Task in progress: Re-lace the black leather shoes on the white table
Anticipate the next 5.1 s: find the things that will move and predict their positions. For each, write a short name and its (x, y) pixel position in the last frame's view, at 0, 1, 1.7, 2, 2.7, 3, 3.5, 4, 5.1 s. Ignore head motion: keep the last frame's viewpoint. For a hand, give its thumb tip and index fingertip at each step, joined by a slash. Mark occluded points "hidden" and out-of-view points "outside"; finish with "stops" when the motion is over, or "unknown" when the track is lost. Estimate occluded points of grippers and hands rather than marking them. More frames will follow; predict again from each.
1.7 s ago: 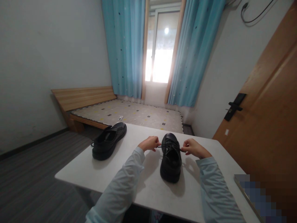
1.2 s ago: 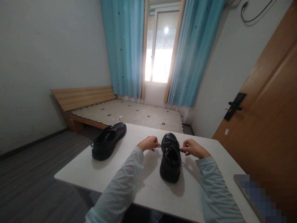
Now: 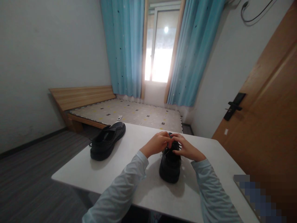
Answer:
black leather shoe with laces: (170, 160) (171, 160) (171, 159) (171, 159) (169, 159) (169, 159) (170, 159) (170, 159) (171, 153)
black shoelace: (171, 145) (177, 146) (174, 143) (174, 143) (173, 140) (174, 140) (174, 144) (172, 147) (177, 152)
left hand: (165, 143)/(170, 148) (173, 151)/(172, 152) (174, 149)/(172, 150) (173, 150)/(172, 151) (173, 140)/(171, 138) (174, 142)/(174, 140) (176, 142)/(178, 143) (179, 143)/(180, 143) (185, 163)/(192, 168)
right hand: (173, 152)/(169, 146) (175, 147)/(176, 146) (175, 147)/(176, 147) (175, 146)/(176, 146) (173, 142)/(175, 136) (171, 142)/(174, 136) (167, 148)/(164, 140) (168, 147)/(169, 139) (167, 148)/(168, 138)

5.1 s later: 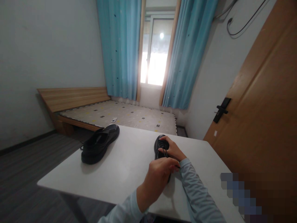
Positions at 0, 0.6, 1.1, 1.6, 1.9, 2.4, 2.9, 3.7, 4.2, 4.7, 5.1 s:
black leather shoe with laces: (162, 155) (162, 156) (162, 157) (162, 158) (162, 157) (165, 166) (162, 161) stops
black shoelace: (166, 154) (167, 156) (166, 157) (167, 158) (166, 158) (163, 153) (157, 142) (162, 144) (165, 141) (166, 139) (171, 141)
left hand: (172, 163)/(179, 167) (175, 168)/(182, 173) (174, 171)/(184, 177) (175, 173)/(184, 179) (172, 170)/(182, 174) (172, 149)/(173, 148) (155, 131)/(155, 131) (159, 137)/(156, 136) (168, 147)/(163, 145) (164, 146)/(162, 145) (161, 145)/(161, 145)
right hand: (159, 150)/(160, 140) (158, 150)/(159, 140) (158, 150)/(159, 141) (158, 150)/(160, 141) (158, 150)/(159, 141) (160, 150)/(159, 142) (160, 149)/(159, 141) (166, 144)/(167, 143) (166, 140)/(167, 140) (169, 138)/(169, 138) (174, 136)/(174, 136)

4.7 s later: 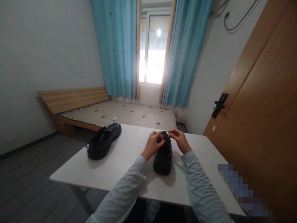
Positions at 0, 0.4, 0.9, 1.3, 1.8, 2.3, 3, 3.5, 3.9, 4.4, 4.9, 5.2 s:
black shoelace: (166, 134) (171, 136) (167, 136) (164, 133) (163, 134) (164, 138) (164, 136) (167, 138) (165, 138) (164, 138) (163, 141) (164, 142)
left hand: (164, 141)/(163, 140) (162, 141)/(161, 140) (161, 136)/(161, 136) (163, 136)/(163, 135) (163, 137)/(164, 136) (165, 138)/(163, 138) (165, 140)/(167, 137) (165, 140)/(163, 141) (160, 132)/(161, 136) (155, 128)/(155, 132) (152, 128)/(151, 132) (153, 128)/(151, 132)
right hand: (168, 133)/(169, 133) (173, 131)/(173, 131) (171, 133)/(169, 133) (168, 133)/(166, 133) (162, 141)/(159, 141) (164, 137)/(164, 141) (165, 137)/(164, 136) (169, 133)/(168, 135) (172, 132)/(170, 135) (175, 133)/(175, 138) (177, 133)/(179, 139) (176, 135)/(180, 142)

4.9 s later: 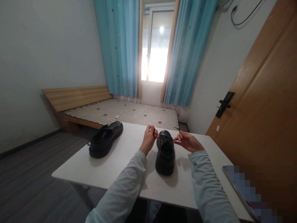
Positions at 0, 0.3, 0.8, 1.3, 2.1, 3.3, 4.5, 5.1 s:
black shoelace: (166, 139) (166, 140) (166, 142) (171, 143) (168, 142) (167, 138) stops
left hand: (155, 125)/(153, 129) (155, 125)/(153, 130) (156, 127)/(153, 131) (166, 141)/(163, 141) (165, 140)/(163, 140) (160, 139)/(163, 140) (167, 138)/(167, 138) (167, 139)/(166, 140)
right hand: (180, 131)/(182, 138) (180, 133)/(183, 140) (179, 137)/(183, 142) (174, 136)/(175, 135) (171, 145)/(174, 149) (172, 140)/(166, 137) (167, 140)/(163, 136) (167, 139)/(167, 141)

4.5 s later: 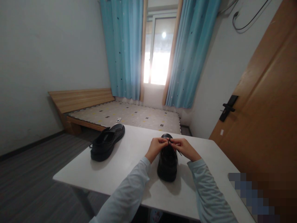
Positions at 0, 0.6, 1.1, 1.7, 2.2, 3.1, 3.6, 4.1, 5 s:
black shoelace: (169, 142) (171, 143) (172, 144) (173, 144) (173, 146) (171, 148) (170, 148) (204, 140) (204, 140)
left hand: (170, 143)/(170, 142) (170, 143)/(169, 144) (168, 143)/(168, 143) (164, 144)/(165, 144) (163, 144)/(163, 145) (161, 145)/(160, 147) (161, 146)/(159, 148) (159, 135)/(159, 141) (160, 146)/(160, 146)
right hand: (170, 145)/(166, 140) (170, 143)/(170, 145) (172, 144)/(173, 144) (176, 146)/(177, 147) (178, 147)/(178, 148) (177, 151)/(179, 152) (177, 151)/(179, 153) (180, 143)/(180, 143) (165, 167)/(164, 162)

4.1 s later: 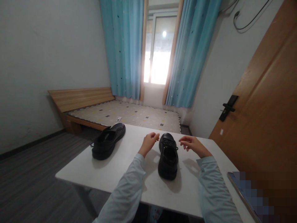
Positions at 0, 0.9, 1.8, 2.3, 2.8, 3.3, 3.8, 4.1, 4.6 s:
black leather shoe with laces: (168, 157) (168, 156) (201, 143) (208, 145) (207, 145) (211, 147) stops
left hand: (159, 134)/(159, 140) (160, 145)/(160, 145) (159, 145)/(160, 146) (159, 145)/(160, 146) (159, 145)/(160, 146) (159, 145)/(160, 145) (147, 142)/(147, 139) (118, 141)/(121, 135) (107, 148)/(109, 142)
right hand: (180, 142)/(180, 142) (165, 165)/(165, 160) (202, 145)/(202, 141) (211, 148)/(211, 145) (206, 143)/(206, 138) (167, 148)/(163, 147) (168, 151)/(164, 150) (170, 149)/(166, 148) (170, 150)/(167, 149)

